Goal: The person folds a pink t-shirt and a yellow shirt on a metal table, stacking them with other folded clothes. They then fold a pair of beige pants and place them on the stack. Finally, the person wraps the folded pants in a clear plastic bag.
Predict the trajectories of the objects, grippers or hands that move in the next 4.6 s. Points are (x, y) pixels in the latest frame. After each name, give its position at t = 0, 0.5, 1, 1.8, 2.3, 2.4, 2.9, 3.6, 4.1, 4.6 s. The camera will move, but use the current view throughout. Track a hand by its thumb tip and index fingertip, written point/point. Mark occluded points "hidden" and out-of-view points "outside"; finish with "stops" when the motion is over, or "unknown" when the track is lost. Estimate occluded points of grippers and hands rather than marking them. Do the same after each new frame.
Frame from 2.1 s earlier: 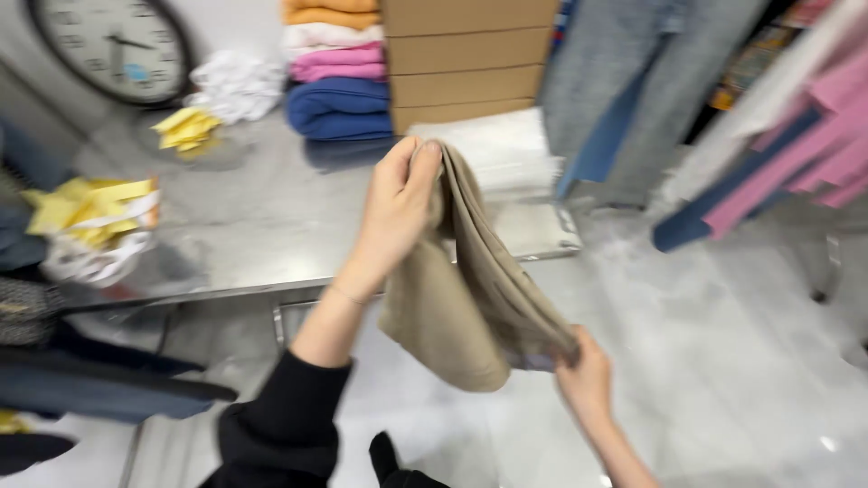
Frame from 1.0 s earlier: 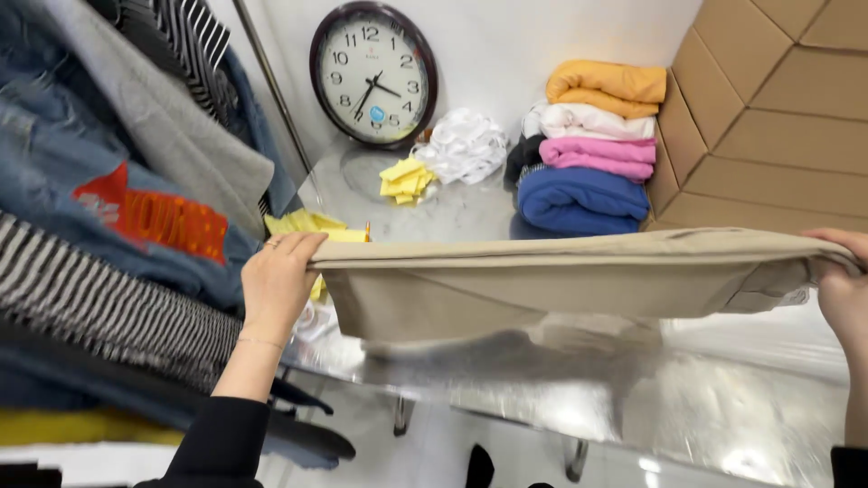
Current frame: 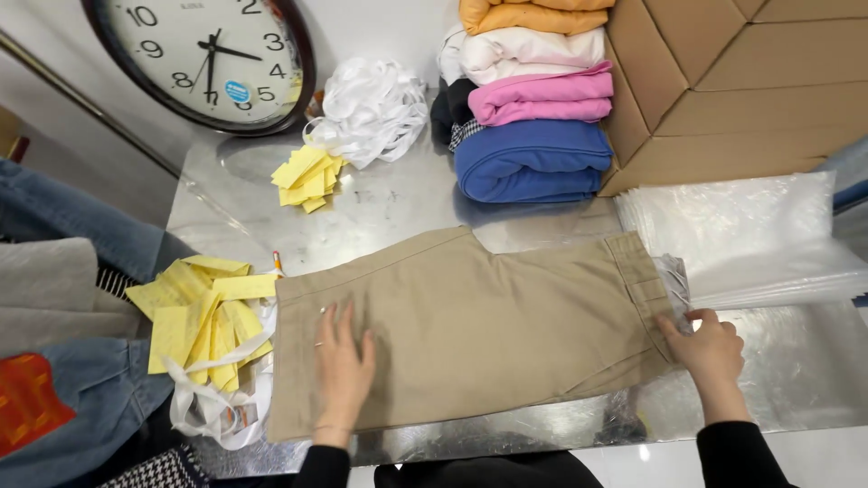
beige pants: (475, 332) (491, 323) (516, 321) (524, 320) (533, 320) (536, 319) (548, 317) (545, 330) (554, 323) (552, 328)
left hand: (367, 334)/(350, 303) (301, 395)/(293, 382) (310, 378)/(289, 387) (352, 378)/(329, 366) (371, 392)/(361, 329) (391, 394)/(382, 325) (438, 408)/(417, 360) (401, 343)/(391, 327) (441, 357)/(457, 315) (435, 295)/(475, 285)
right hand: (658, 315)/(690, 319) (551, 293)/(552, 276) (407, 334)/(405, 333) (357, 299)/(379, 283) (364, 312)/(373, 299) (358, 302)/(389, 293) (388, 277)/(391, 284) (405, 328)/(406, 304) (449, 297)/(458, 283) (407, 387)/(432, 330)

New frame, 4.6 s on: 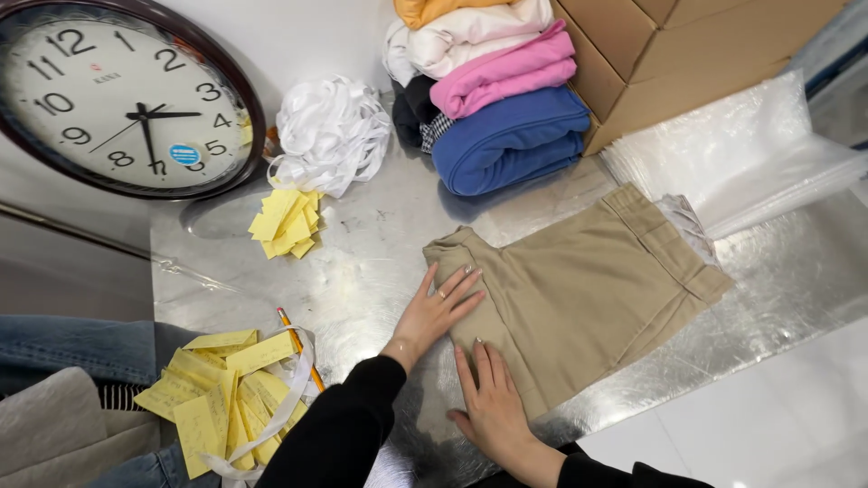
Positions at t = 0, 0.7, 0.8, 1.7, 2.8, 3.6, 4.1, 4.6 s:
beige pants: (570, 305) (544, 321) (545, 321) (546, 295) (568, 263) (597, 271) (595, 270) (530, 248)
left hand: (448, 310)/(486, 289) (452, 298)/(462, 291) (462, 296)/(460, 256) (470, 286)/(479, 286) (538, 250)/(542, 246) (614, 275)/(621, 246) (595, 274)/(548, 243) (534, 258)/(534, 254)
right hand: (449, 412)/(458, 349) (518, 378)/(522, 381) (524, 377)/(538, 371) (571, 358)/(569, 338) (588, 313)/(590, 273) (627, 294)/(630, 300) (590, 304)/(599, 302) (560, 271)/(549, 239)

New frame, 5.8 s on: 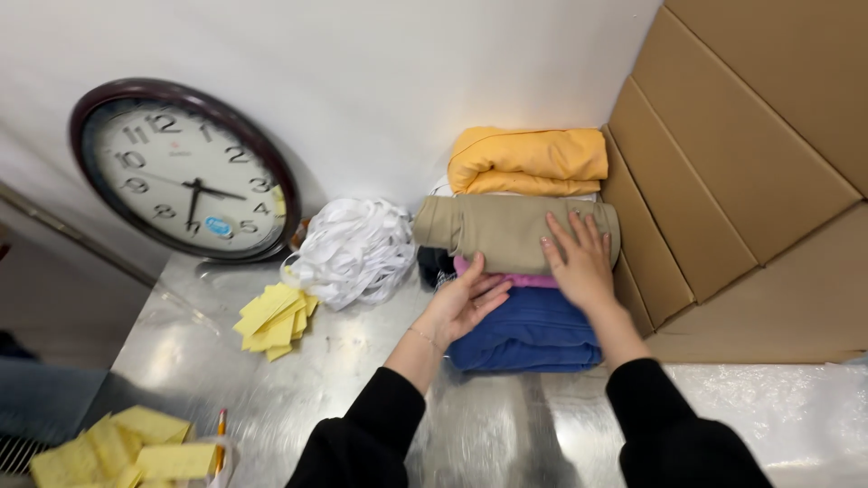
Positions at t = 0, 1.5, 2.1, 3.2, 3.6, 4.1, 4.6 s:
clear plastic bag: (746, 427) (746, 427) (746, 427) (798, 467) outside (404, 474) outside
left hand: (482, 248)/(492, 274) outside outside (695, 459)/(683, 456) outside outside outside
right hand: (544, 241)/(547, 217) outside outside outside (618, 485)/(620, 461) (477, 427)/(484, 412) outside

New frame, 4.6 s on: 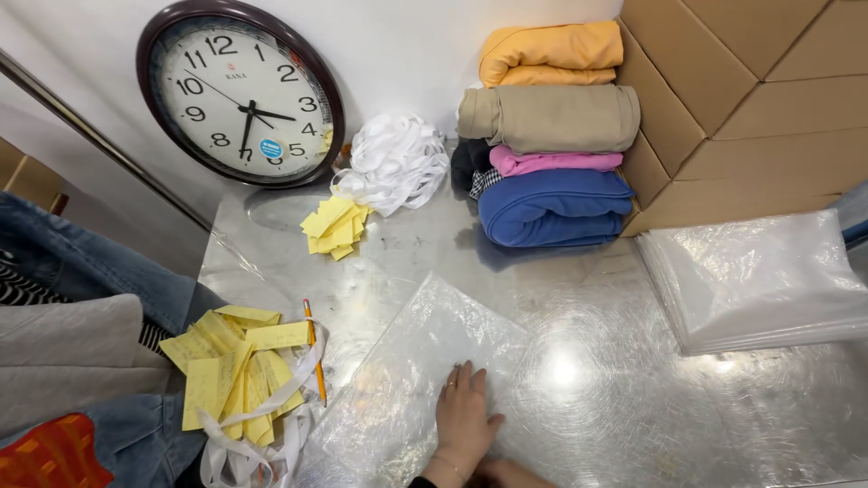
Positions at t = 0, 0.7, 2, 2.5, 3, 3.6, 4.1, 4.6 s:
beige pants: (549, 118) (549, 118) (549, 118) (549, 118) (549, 118) (548, 121) (558, 109) (520, 286)
clear plastic bag: (420, 386) (442, 369) (440, 297) (441, 306) (438, 297) stops
left hand: (501, 418)/(481, 371) (419, 306)/(443, 305) (442, 412)/(439, 397) (434, 408)/(431, 407) (370, 420)/(374, 406) (515, 313)/(515, 302) (485, 351)/(489, 341) (457, 296)/(467, 276)
right hand: (477, 485)/(464, 481) (535, 429)/(531, 395) (533, 400)/(536, 359) (466, 416)/(461, 393) (546, 395)/(537, 383) (542, 168)/(544, 107) (558, 135)/(554, 89) (546, 266)/(540, 250)

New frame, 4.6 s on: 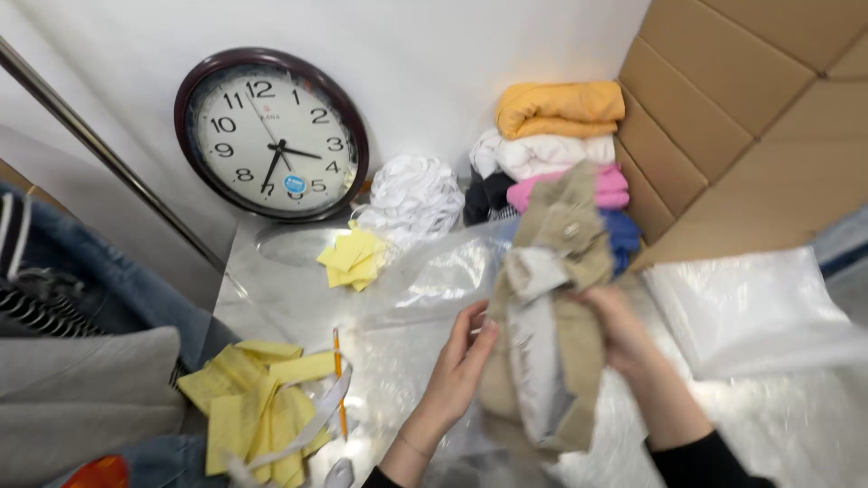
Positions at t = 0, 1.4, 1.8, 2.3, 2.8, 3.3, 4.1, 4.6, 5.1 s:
beige pants: (549, 314) outside (526, 472) (524, 451) (512, 408) (504, 389) (495, 366) (500, 315) (503, 328)
clear plastic bag: (441, 325) (468, 332) (475, 362) (478, 354) (474, 369) (503, 371) (512, 411) (528, 396) (522, 414)
left hand: (490, 325)/(493, 305) (485, 410)/(483, 414) outside (492, 447)/(508, 439) outside outside/(420, 437) (411, 464)/(401, 444) outside outside
right hand: (567, 296)/(558, 281) outside (528, 438)/(521, 440) (550, 396)/(536, 389) (531, 364)/(512, 364) (530, 367)/(519, 366) (527, 360)/(504, 353) (498, 326)/(506, 304) (526, 324)/(524, 320)

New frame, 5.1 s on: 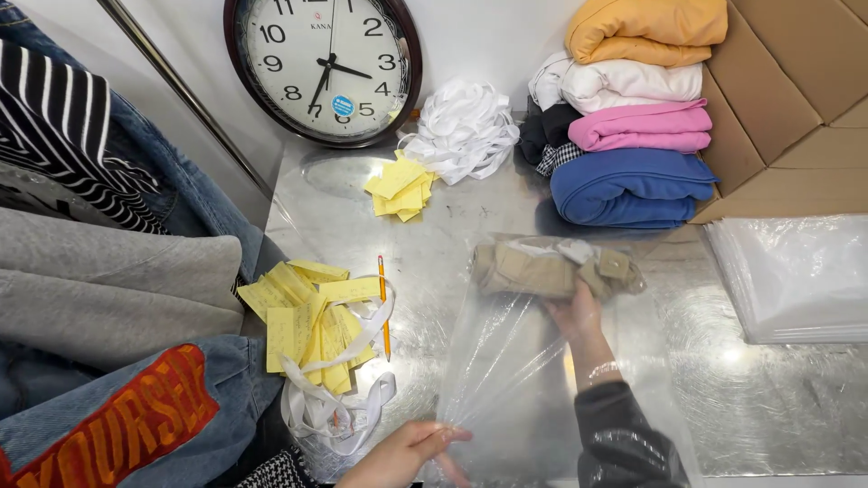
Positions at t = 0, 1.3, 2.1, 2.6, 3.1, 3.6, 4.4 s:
beige pants: (556, 268) (564, 285) (564, 285) (564, 285) (579, 333) stops
clear plastic bag: (563, 352) (581, 373) (566, 381) (571, 394) (566, 403) (561, 353) (572, 351)
left hand: (458, 431)/(474, 436) outside outside/(452, 481) (460, 400)/(510, 385) (487, 392)/(478, 406) (459, 350)/(461, 368) (559, 329)/(537, 290)
right hand: (577, 268)/(574, 264) outside outside/(719, 486) (652, 415)/(624, 392) (668, 473)/(652, 476) (674, 402)/(672, 398) (585, 322)/(598, 292)

